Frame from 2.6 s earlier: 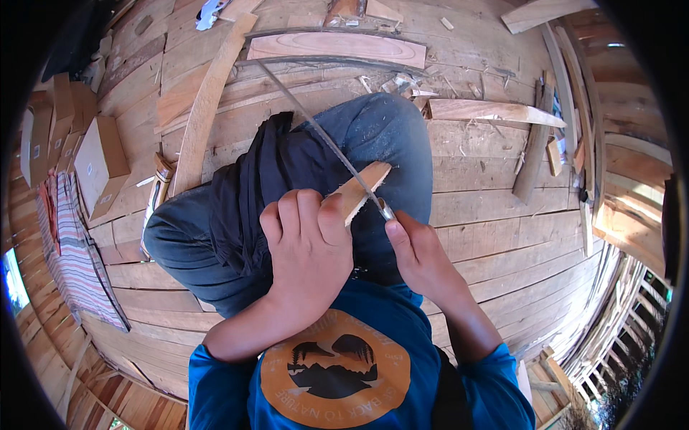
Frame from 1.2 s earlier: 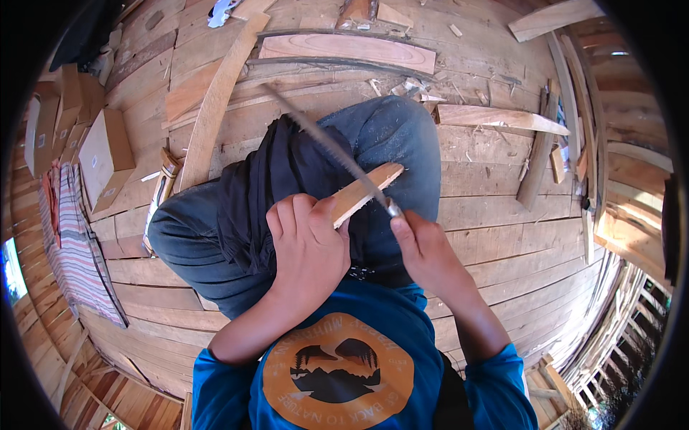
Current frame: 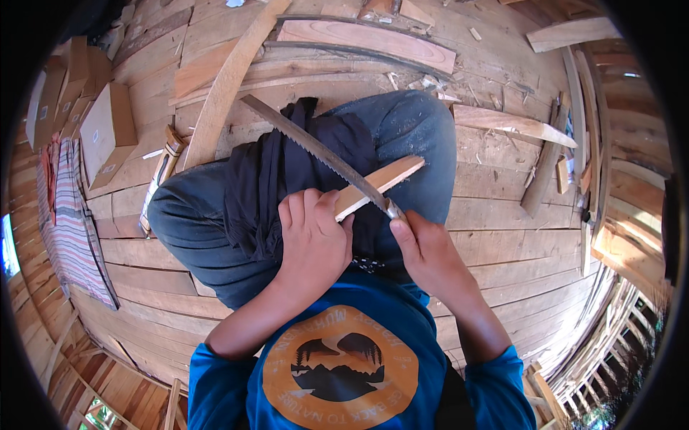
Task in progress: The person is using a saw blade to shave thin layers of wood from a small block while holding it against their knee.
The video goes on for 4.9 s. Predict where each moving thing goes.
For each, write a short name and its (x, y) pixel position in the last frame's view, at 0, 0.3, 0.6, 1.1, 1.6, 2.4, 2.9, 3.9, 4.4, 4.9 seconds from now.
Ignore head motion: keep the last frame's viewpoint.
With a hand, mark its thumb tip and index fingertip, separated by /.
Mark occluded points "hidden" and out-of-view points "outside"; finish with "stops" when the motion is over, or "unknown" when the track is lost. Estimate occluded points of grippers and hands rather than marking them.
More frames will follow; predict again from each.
hand saw with wooden handle: (336, 163) (355, 160) (385, 142) (394, 151) (376, 142) (389, 132) (390, 128) (385, 95) (366, 82) (388, 63)
small tapered wood block: (374, 185) (375, 185) (374, 184) (377, 184) (378, 182) (371, 180) (366, 180) (299, 145) (285, 131) (362, 157)
left hand: (344, 217)/(334, 187) (345, 218)/(337, 189) (346, 216)/(341, 186) (350, 215)/(347, 185) (349, 214)/(347, 185) (345, 210)/(335, 181) (340, 206)/(338, 186) (271, 176)/(268, 164) (257, 165)/(254, 150) (344, 214)/(351, 190)
right hand: (397, 213)/(406, 230) (413, 206)/(421, 220) (419, 206)/(424, 221) (424, 201)/(423, 221) (420, 201)/(420, 220) (427, 193)/(427, 208) (400, 206)/(409, 207) (364, 224)/(376, 193) (360, 210)/(353, 169) (363, 156)/(389, 130)

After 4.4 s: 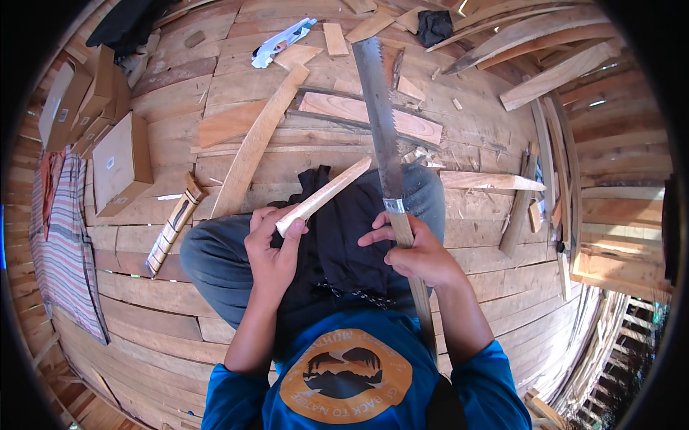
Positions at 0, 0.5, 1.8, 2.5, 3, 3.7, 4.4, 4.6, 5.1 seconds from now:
hand saw with wooden handle: (389, 161) (401, 144) (495, 107) (386, 200) (400, 189) (369, 200) (395, 192) (382, 202) (391, 192)
small tapered wood block: (325, 195) (381, 217) (387, 221) (387, 225) (394, 228) (389, 219) stops
left hand: (302, 220)/(298, 207) (365, 262)/(375, 242) (378, 231)/(375, 220) (375, 242)/(365, 237) (388, 247)/(377, 244) (378, 240)/(367, 235) (384, 242)/(373, 241) (382, 240)/(371, 239) (383, 232)/(370, 231)
right hand: (384, 257)/(377, 226) (382, 216)/(399, 197) (474, 160)/(477, 140) (421, 255)/(425, 247) (423, 244)/(428, 239) (419, 248)/(424, 240) (429, 242)/(432, 235) stops

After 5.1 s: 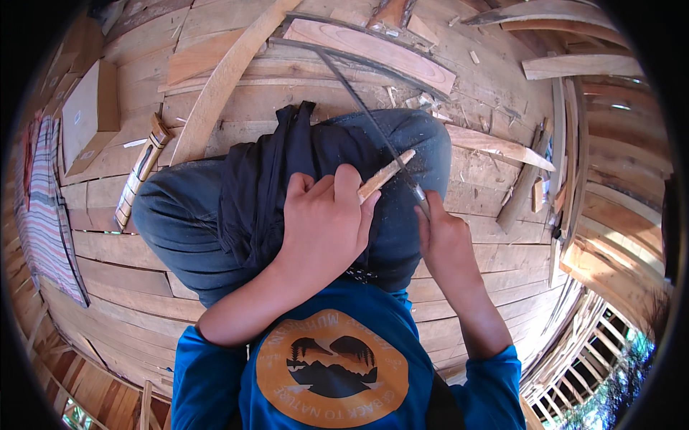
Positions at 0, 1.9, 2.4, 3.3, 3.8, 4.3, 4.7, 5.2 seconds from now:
hand saw with wooden handle: (385, 141) (381, 128) (370, 137) (460, 124) (469, 116) (386, 161) (379, 160) (413, 141)
small tapered wood block: (382, 177) (371, 182) (368, 179) (408, 183) (385, 167) (393, 191) (394, 185) (401, 182)
left hand: (370, 193)/(353, 191) (358, 201)/(339, 198) (348, 198)/(330, 198) (383, 242)/(396, 200) (375, 174)/(375, 157) (358, 208)/(380, 190) (368, 209)/(365, 189) (382, 211)/(376, 189)
right hand: (420, 206)/(426, 197) (417, 196)/(422, 183) (408, 202)/(414, 191) (407, 189)/(422, 188) (448, 182)/(445, 170) (423, 222)/(434, 223) (416, 227)/(425, 222) (429, 204)/(436, 202)

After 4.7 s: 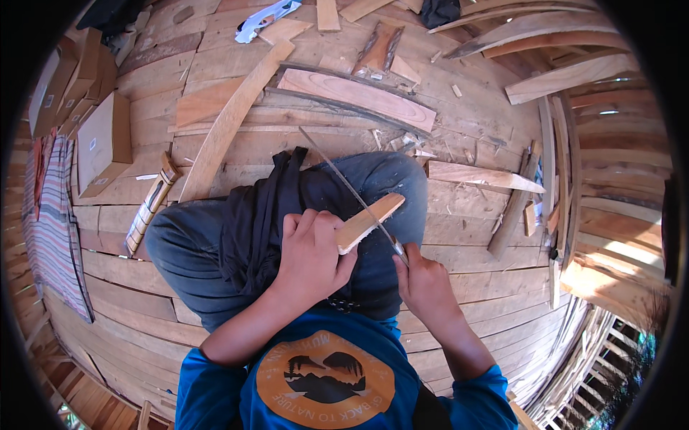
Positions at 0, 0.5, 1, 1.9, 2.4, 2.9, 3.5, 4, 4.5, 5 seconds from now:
hand saw with wooden handle: (360, 200) (392, 180) (376, 179) (375, 183) (389, 176) (394, 175) (382, 175) (363, 188) (341, 200) (350, 193)
left hand: (348, 243)/(342, 225) (360, 245)/(351, 226) (358, 251)/(358, 229) (360, 239)/(352, 220) (357, 233)/(349, 215) (359, 242)/(354, 222) (373, 256)/(362, 236) (361, 245)/(348, 225) (359, 241)/(343, 223) (365, 246)/(347, 225)
right hand: (394, 258)/(404, 253) (409, 237)/(416, 235) (403, 240)/(411, 239) (402, 245)/(409, 247) (409, 227)/(418, 227) (412, 230)/(420, 229) (408, 229)/(417, 226) (399, 236)/(410, 233) (393, 247)/(404, 243) (395, 253)/(407, 250)

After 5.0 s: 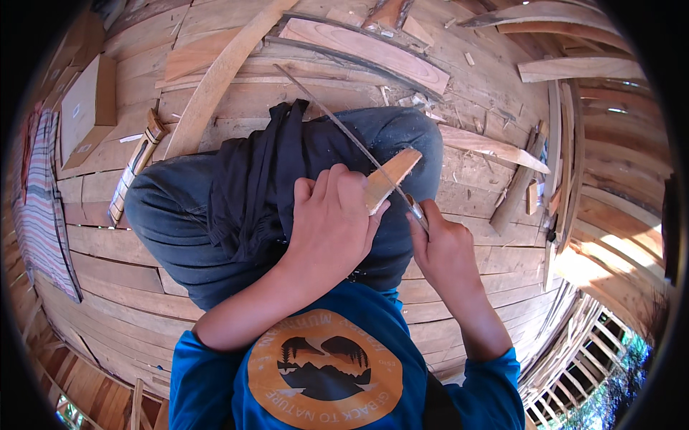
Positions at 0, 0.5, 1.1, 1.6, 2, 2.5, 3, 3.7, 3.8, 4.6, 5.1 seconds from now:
hand saw with wooden handle: (361, 147) (379, 148) (393, 135) (427, 152) (428, 146) (453, 137) (460, 134) (456, 141) (455, 142) (431, 139) (423, 133)
small tapered wood block: (389, 178) (393, 176) (387, 178) (292, 136) (292, 66) (299, 62) (297, 60) (297, 64) (295, 65) (294, 66) (287, 73)
left hand: (377, 207)/(361, 181) (382, 206)/(369, 179) (380, 206)/(357, 180) (247, 134)/(249, 117) (266, 71)/(263, 63) (280, 66)/(278, 58) (280, 69)/(278, 58) (277, 72)/(273, 65) (274, 73)/(270, 67) (268, 75)/(257, 70) (267, 79)/(258, 67)
right hand: (408, 218)/(420, 215) (419, 202)/(430, 203) (421, 193)/(430, 193) (406, 195)/(404, 194) (407, 185)/(408, 194) (421, 183)/(428, 194) (428, 183)/(436, 192) (422, 183)/(430, 200) (421, 185)/(430, 202) (403, 180)/(412, 198) (400, 181)/(408, 197)

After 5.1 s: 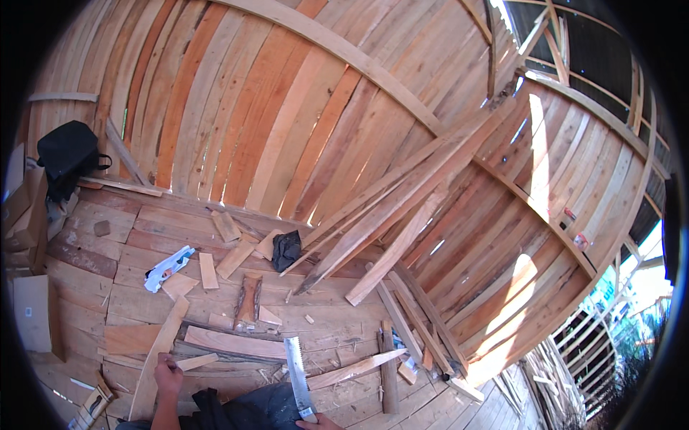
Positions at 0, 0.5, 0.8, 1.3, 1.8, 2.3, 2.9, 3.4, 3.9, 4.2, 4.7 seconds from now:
hand saw with wooden handle: (300, 389) (305, 376) (312, 382) (310, 390) (310, 393) (310, 391) (311, 391) (264, 408) (271, 406) (269, 409) (272, 411)
small tapered wood block: (196, 362) (202, 359) (202, 360) (176, 353) (184, 353) (181, 349) (240, 385) (277, 421) (284, 424) (282, 426) outside
left hand: (183, 366)/(175, 356) (184, 364)/(176, 353) (186, 366)/(178, 354) (181, 359)/(172, 347) (181, 357)/(180, 349) (177, 356)/(173, 345) (224, 392)/(224, 381) (267, 429)/(268, 427) outside outside outside
right hand: (300, 423)/(311, 429) (299, 419)/(309, 425) (306, 423)/(312, 420) (305, 425)/outside (304, 426)/outside (304, 425)/outside (315, 422)/(309, 425) outside outside outside outside

